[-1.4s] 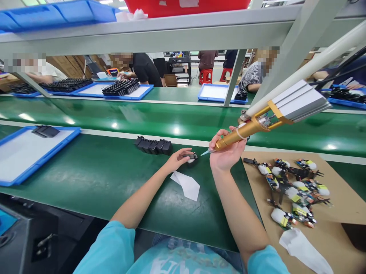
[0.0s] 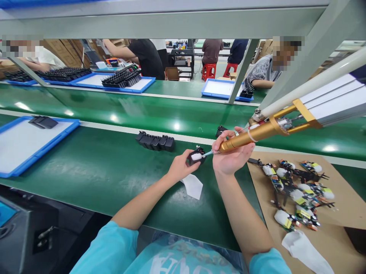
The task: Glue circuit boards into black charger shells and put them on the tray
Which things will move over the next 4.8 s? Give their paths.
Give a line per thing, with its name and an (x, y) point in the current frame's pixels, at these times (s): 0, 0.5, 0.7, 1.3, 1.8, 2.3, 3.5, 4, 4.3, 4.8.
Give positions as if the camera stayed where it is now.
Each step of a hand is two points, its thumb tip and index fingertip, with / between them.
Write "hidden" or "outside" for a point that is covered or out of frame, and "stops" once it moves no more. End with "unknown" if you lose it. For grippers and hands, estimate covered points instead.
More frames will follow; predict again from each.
black charger shell: (196, 158) (200, 161) (200, 161) (192, 159) (196, 160) (197, 161) (181, 145) (174, 142) stops
black charger shell: (221, 132) (221, 132) (221, 132) (221, 132) (221, 132) (221, 132) (221, 132) (180, 123) (162, 119) (197, 160)
left hand: (198, 163)/(195, 154) (206, 169)/(202, 156) (205, 169)/(201, 156) (194, 165)/(194, 154) (196, 163)/(203, 151) (201, 163)/(203, 161) (187, 145)/(186, 141) (169, 120)/(157, 109) (167, 123)/(160, 115) (195, 169)/(206, 153)
right hand: (255, 143)/(237, 130) (249, 147)/(229, 139) (251, 148)/(231, 135) (261, 141)/(240, 128) (259, 139)/(242, 128) (259, 139)/(243, 127) (262, 138)/(244, 126) (262, 138)/(245, 126) (261, 138)/(247, 126) (261, 139)/(244, 127)

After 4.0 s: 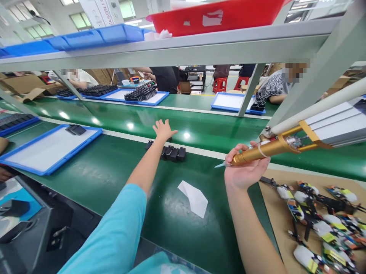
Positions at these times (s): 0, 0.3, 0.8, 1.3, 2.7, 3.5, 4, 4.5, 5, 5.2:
gold glue dispenser: (261, 151) (261, 152) (260, 152) (261, 153) (255, 156) (253, 158) (250, 163) (251, 161) (257, 157) (257, 156)
black charger shell: (184, 137) (172, 132) (202, 177) (198, 173) (193, 169) (192, 169) (197, 176) (196, 175) (192, 173) (194, 173)
left hand: (178, 132)/(168, 121) (176, 135)/(171, 127) (200, 184)/(213, 167) (196, 168)/(201, 167) (201, 177)/(200, 166) (201, 178)/(200, 167) (208, 186)/(207, 172) (208, 186)/(206, 172) (192, 175)/(204, 166) (199, 184)/(201, 160)
right hand: (271, 158)/(252, 144) (270, 157)/(254, 143) (269, 159)/(250, 145) (268, 159)/(249, 144) (257, 162)/(238, 149) (255, 164)/(238, 149) (252, 171)/(232, 156) (257, 170)/(235, 150) (265, 164)/(242, 146) (265, 163)/(244, 146)

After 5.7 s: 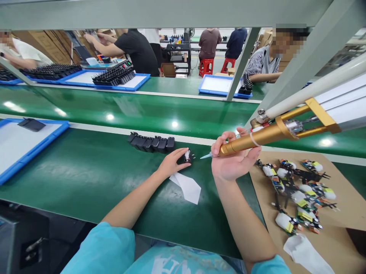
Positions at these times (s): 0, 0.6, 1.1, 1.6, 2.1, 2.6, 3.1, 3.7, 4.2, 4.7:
left hand: (189, 164)/(189, 149) (189, 164)/(187, 150) (189, 165)/(187, 146) (190, 160)/(195, 149) (185, 159)/(192, 149) (185, 161)/(193, 152) (184, 157)/(193, 150) (187, 158)/(189, 153) (187, 157)/(191, 152) (187, 162)/(192, 152)

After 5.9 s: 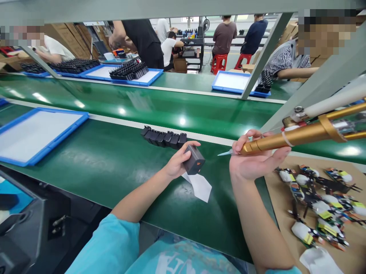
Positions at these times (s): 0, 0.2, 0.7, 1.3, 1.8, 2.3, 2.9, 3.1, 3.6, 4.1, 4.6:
black charger shell: (182, 140) (182, 140) (182, 140) (184, 144) (191, 164) (191, 166) (183, 140) (182, 141) hidden hidden hidden
black charger shell: (193, 160) (196, 158) (201, 153) (201, 153) (201, 153) (201, 153) (201, 153) (201, 153) (194, 147) (187, 144) (179, 142)
left hand: (191, 152)/(198, 145) (202, 158)/(201, 147) (187, 147)/(190, 127) (181, 147)/(183, 132) (182, 171)/(192, 148) (182, 174)/(192, 151) (186, 149)/(188, 135) (182, 150)/(185, 137) (197, 155)/(199, 142) (190, 152)/(192, 138) (183, 151)/(186, 136)

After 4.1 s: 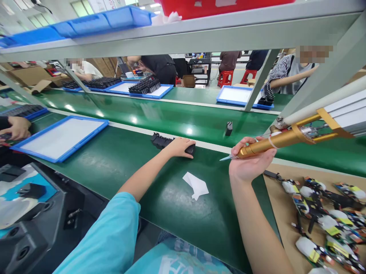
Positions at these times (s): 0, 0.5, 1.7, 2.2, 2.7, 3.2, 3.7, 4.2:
gold glue dispenser: (271, 143) (270, 143) (269, 143) (269, 143) (269, 144) (268, 144) (267, 146) (262, 149)
black charger shell: (190, 149) (183, 148) (176, 145) stops
black charger shell: (229, 129) (229, 129) (215, 133) (205, 164) (206, 162) (208, 163) (204, 163) (205, 160)
left hand: (193, 158)/(196, 145) (187, 156)/(190, 143) (212, 144)/(210, 131) (201, 173)/(205, 156) (199, 160)/(201, 153) (203, 166)/(202, 155) (203, 171)/(203, 161) (203, 171)/(203, 160)
right hand: (277, 150)/(258, 139) (277, 149)/(258, 139) (274, 149)/(258, 139) (275, 149)/(256, 140) (274, 150)/(255, 139) (274, 149)/(256, 139) (272, 150)/(256, 136) (267, 156)/(245, 142)

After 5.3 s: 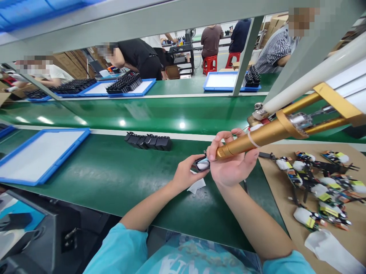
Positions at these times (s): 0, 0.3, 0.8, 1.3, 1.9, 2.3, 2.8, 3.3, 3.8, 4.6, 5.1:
gold glue dispenser: (252, 140) (251, 141) (253, 139) (256, 132) (257, 132) (257, 131) (257, 131) (258, 130) (259, 130) (260, 130) (261, 127)
black charger shell: (202, 164) (202, 164) (199, 161) (192, 159) (195, 157) (192, 159) (193, 160) (192, 159) (182, 156) (186, 155) (170, 142)
left hand: (208, 171)/(205, 157) (207, 171)/(204, 157) (204, 168)/(201, 155) (196, 167)/(195, 154) (196, 161)/(202, 154) (197, 162)/(199, 155) (197, 161)/(199, 156) (197, 158)/(194, 148) (179, 147)/(188, 142) (190, 155)/(188, 146) (177, 143)/(174, 136)
right hand: (258, 149)/(233, 132) (256, 148)/(230, 141) (261, 149)/(235, 130) (267, 138)/(244, 125) (266, 137)/(244, 124) (266, 136)/(244, 123) (265, 136)/(244, 123) (268, 135)/(245, 124) (270, 135)/(247, 123) (269, 134)/(247, 123) (271, 132)/(251, 122)

